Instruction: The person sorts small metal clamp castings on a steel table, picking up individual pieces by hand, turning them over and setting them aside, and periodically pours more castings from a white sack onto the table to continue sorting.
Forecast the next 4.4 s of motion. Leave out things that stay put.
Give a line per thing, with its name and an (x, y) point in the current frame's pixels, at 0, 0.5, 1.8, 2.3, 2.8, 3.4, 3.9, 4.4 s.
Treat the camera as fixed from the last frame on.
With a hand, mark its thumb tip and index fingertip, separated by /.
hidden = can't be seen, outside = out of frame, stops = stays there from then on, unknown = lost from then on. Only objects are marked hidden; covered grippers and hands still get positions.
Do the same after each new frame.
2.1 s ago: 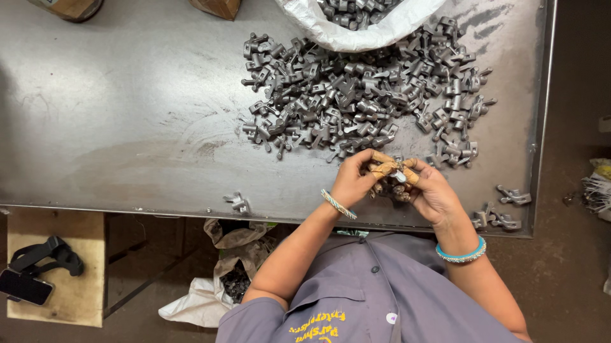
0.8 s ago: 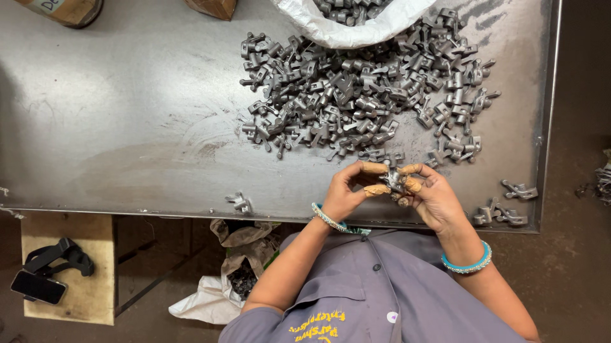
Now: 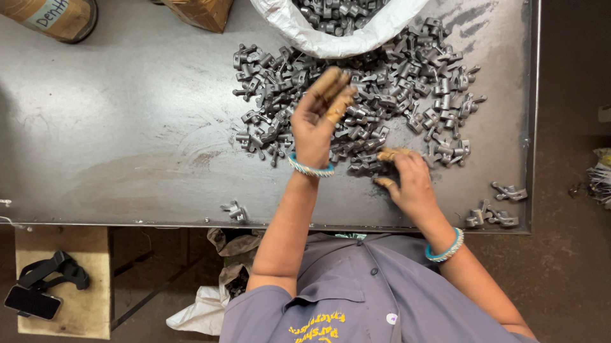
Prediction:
grey metal clamp casting: (386, 170) (397, 176) (343, 35) hidden hidden hidden hidden hidden
grey metal clamp casting: hidden hidden hidden (379, 173) (383, 172) (360, 120) hidden hidden
left hand: (341, 106)/(333, 76) (357, 176)/(356, 156) (337, 107)/(332, 89) (360, 167)/(364, 160) (360, 167)/(366, 163) (355, 119)/(350, 111) (333, 151)/(332, 139) (361, 181)/(360, 166)
right hand: (382, 179)/(388, 158) (405, 181)/(410, 169) (385, 153)/(388, 136) (397, 174)/(401, 158) (403, 166)/(397, 170) (377, 178)/(383, 167) (362, 178)/(364, 166) (402, 166)/(401, 156)

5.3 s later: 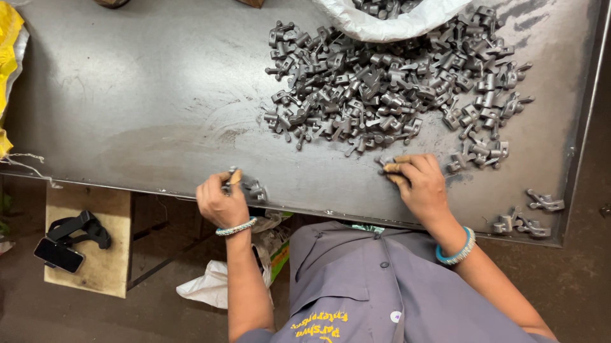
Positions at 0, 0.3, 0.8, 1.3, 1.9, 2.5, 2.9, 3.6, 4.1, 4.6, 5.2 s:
grey metal clamp casting: (386, 165) (389, 174) (405, 177) (396, 181) hidden hidden hidden hidden hidden hidden hidden
grey metal clamp casting: hidden hidden hidden hidden (384, 158) (396, 164) (417, 162) (399, 173) (401, 171) (399, 168) (386, 176)
grey metal clamp casting: hidden hidden hidden hidden (367, 159) (371, 162) (390, 163) hidden hidden hidden (384, 159)
left hand: (240, 171)/(230, 177) (251, 169)/(243, 175) (382, 177)/(381, 157) (384, 177)/(373, 161) (361, 167)/(358, 138) (367, 170)/(366, 147) (385, 170)/(381, 147) (381, 164)/(388, 156) (385, 168)/(388, 162) (379, 164)/(380, 154) (369, 169)/(369, 162)
right hand: (390, 176)/(391, 163) (388, 185)/(394, 164) (427, 173)/(420, 171) (404, 174)/(405, 174) (387, 171)/(388, 156) (399, 170)/(407, 157) (430, 162)/(425, 155) (419, 170)/(411, 163) (424, 167)/(414, 164) (425, 168)/(415, 162) (424, 162)/(397, 163)

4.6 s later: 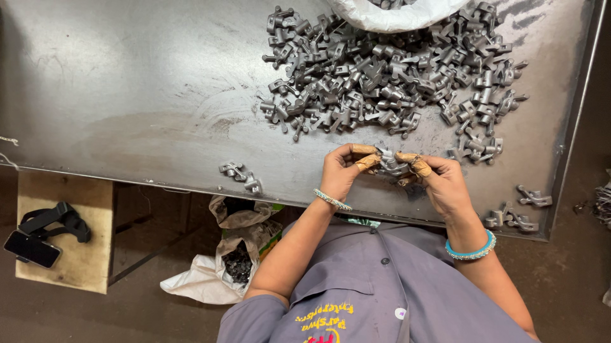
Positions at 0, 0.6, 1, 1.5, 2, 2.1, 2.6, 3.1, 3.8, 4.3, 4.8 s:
grey metal clamp casting: (390, 164) (378, 172) (356, 171) (371, 174) (372, 174) (371, 174) (309, 187) (220, 233) hidden hidden hidden
grey metal clamp casting: hidden (379, 153) (379, 153) (379, 153) (379, 153) (379, 153) (379, 153) (379, 163) (404, 161) (407, 167) hidden
left hand: (371, 160)/(373, 150) (361, 165)/(361, 157) (341, 162)/(340, 154) (345, 150)/(356, 152) (348, 153)/(358, 154) (350, 158)/(355, 155) (300, 183)/(295, 176) (215, 220)/(208, 220) (291, 151)/(277, 139) (386, 170)/(390, 156) (350, 138)/(335, 103)
right hand: (417, 164)/(406, 159) (416, 158)/(389, 159) (381, 180)/(380, 154) (389, 179)/(393, 159) (392, 179)/(397, 159) (390, 180)/(394, 159) (398, 170)/(407, 154) (383, 173)/(397, 154) (417, 163)/(417, 153) (418, 164)/(408, 161) (387, 102)/(397, 79)

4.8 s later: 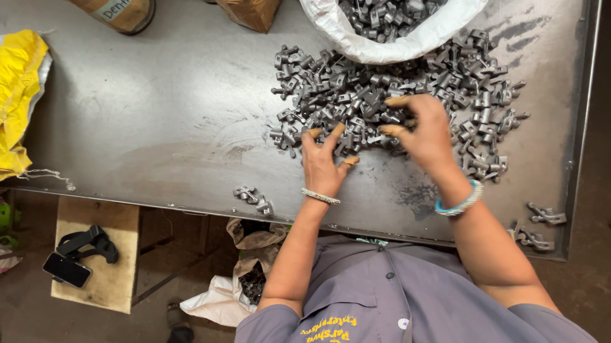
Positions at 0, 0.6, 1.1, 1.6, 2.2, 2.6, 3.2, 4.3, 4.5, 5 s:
grey metal clamp casting: hidden (418, 163) (407, 184) (405, 190) hidden hidden hidden hidden hidden hidden
grey metal clamp casting: hidden hidden hidden hidden (394, 157) (397, 185) (395, 191) hidden hidden hidden
left hand: (356, 160)/(341, 128) (391, 183)/(381, 156) (392, 186)/(394, 172) (390, 186)/(389, 178) (371, 153)/(367, 136) (382, 175)/(385, 171) (378, 178)/(378, 175) (371, 127)/(367, 111) (377, 152)/(373, 139) (392, 185)/(400, 167)
right hand: (388, 126)/(396, 105) (429, 168)/(437, 157) (431, 180)/(425, 176) (419, 186)/(414, 187) (393, 162)/(410, 145) (396, 199)/(419, 175) (411, 198)/(419, 182) (400, 184)/(410, 167) (403, 177)/(407, 163) (431, 185)/(424, 177)

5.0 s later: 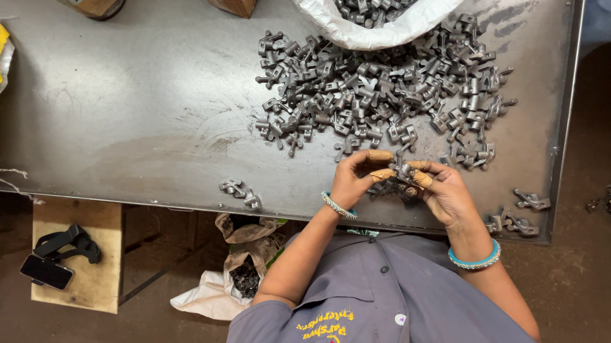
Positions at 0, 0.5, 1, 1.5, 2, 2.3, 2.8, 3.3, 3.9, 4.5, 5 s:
grey metal clamp casting: hidden hidden hidden hidden hidden hidden hidden (392, 135) (394, 169) (389, 173) hidden
left hand: (379, 174)/(388, 156) (382, 181)/(385, 168) (316, 149)/(290, 110) (312, 124)/(294, 72) (323, 109)/(304, 76) (315, 89)/(294, 69) (339, 93)/(328, 77) (354, 157)/(333, 116) (386, 181)/(380, 164) (367, 184)/(359, 169) (346, 184)/(340, 158)
right hand: (418, 173)/(410, 165) (407, 177)/(402, 165) (385, 149)/(392, 125) (331, 118)/(323, 102) (304, 115)/(296, 99) (288, 112)/(294, 102) (305, 101)/(304, 85) (394, 139)/(397, 127) (416, 166)/(414, 162) (394, 170)/(400, 163) (376, 199)/(375, 184)

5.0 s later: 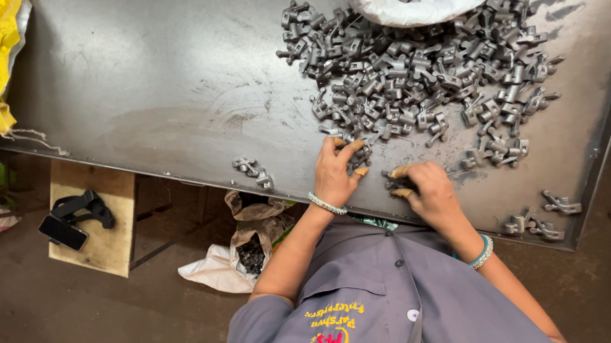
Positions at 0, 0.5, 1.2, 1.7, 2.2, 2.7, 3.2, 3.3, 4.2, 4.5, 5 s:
grey metal clamp casting: (395, 180) (431, 165) hidden hidden hidden hidden hidden hidden hidden hidden hidden
grey metal clamp casting: hidden hidden (391, 160) (403, 176) (409, 169) (358, 168) hidden hidden hidden hidden hidden
grey metal clamp casting: hidden hidden hidden hidden hidden (418, 155) (420, 149) (422, 149) (424, 157) (417, 163) (432, 110)
left hand: (365, 171)/(362, 142) (384, 180)/(381, 155) (372, 170)/(365, 148) (378, 172)/(380, 141) (388, 172)/(389, 149) (349, 166)/(349, 161) (230, 249)/(221, 250) (226, 260)/(216, 265) (402, 168)/(398, 146) (393, 160)/(391, 153) (366, 140)/(356, 123)
right hand: (398, 192)/(399, 174) (452, 161)/(436, 157) (409, 167)/(401, 147) (407, 190)/(410, 167) (426, 179)/(429, 165) (398, 158)/(405, 145) (419, 156)/(417, 150) (426, 157)/(419, 147) (448, 157)/(451, 143) (435, 156)/(428, 153) (442, 122)/(451, 107)

